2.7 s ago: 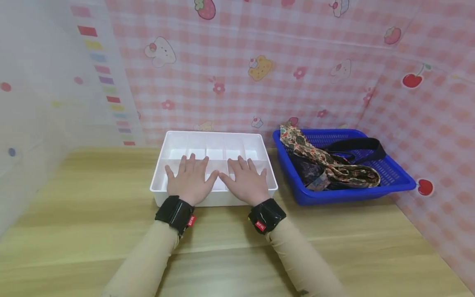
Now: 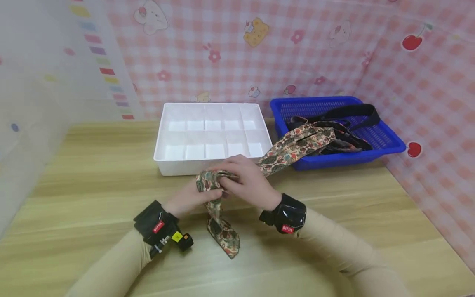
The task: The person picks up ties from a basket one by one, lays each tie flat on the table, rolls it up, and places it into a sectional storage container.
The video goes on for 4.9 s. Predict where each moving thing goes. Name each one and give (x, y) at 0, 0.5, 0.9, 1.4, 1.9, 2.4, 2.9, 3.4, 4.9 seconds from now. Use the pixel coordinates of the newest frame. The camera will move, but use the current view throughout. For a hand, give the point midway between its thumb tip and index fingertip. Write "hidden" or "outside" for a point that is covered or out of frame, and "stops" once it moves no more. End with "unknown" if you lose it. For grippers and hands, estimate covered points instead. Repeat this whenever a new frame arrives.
beige floral patterned tie: hidden (267, 173) (278, 199) (226, 234) (217, 242) (239, 198) (239, 194) (226, 198) (219, 199)

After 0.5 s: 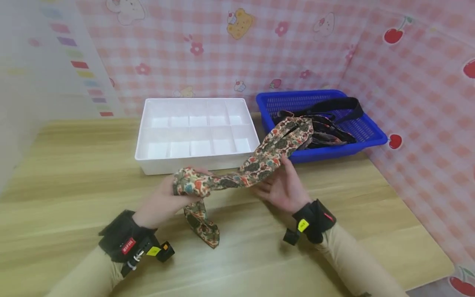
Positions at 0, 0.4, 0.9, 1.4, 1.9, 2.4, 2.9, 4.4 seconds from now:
beige floral patterned tie: (252, 170) (265, 196) (212, 233) (203, 242) (224, 197) (225, 192) (212, 197) (206, 198)
left hand: (209, 185) (228, 224) (223, 174) (233, 181) (128, 127) (96, 183) (69, 193) (76, 197)

